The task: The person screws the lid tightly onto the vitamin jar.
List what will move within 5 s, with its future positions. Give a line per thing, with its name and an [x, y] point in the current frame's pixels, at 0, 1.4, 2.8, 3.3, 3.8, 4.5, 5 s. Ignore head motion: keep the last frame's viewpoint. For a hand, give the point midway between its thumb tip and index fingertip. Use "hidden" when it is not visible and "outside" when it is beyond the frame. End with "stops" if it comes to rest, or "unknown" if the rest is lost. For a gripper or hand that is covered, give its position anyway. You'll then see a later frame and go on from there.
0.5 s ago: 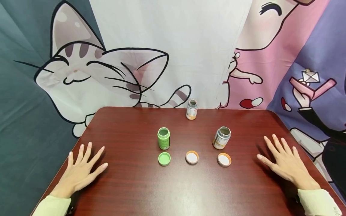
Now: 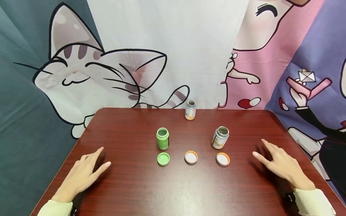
grey jar lid with orange and white inside: [223, 159] [223, 159] [221, 159] [222, 159] [227, 158] [233, 152] [237, 144]
left hand: [105, 157] [192, 154] [222, 136] [224, 137] stops
right hand: [260, 147] [219, 158] [219, 162] [222, 161] [227, 158] [230, 153] [235, 144]

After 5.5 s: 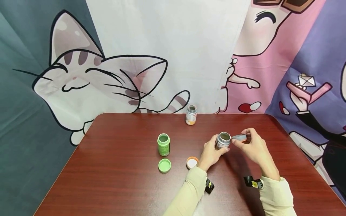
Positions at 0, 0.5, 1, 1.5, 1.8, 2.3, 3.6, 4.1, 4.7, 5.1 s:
grey jar lid with orange and white inside: [240, 138] [230, 131] [227, 133] [226, 135] stops
right hand: [239, 137] [232, 134] [227, 136] [227, 137] [227, 138] [227, 139] [225, 136] stops

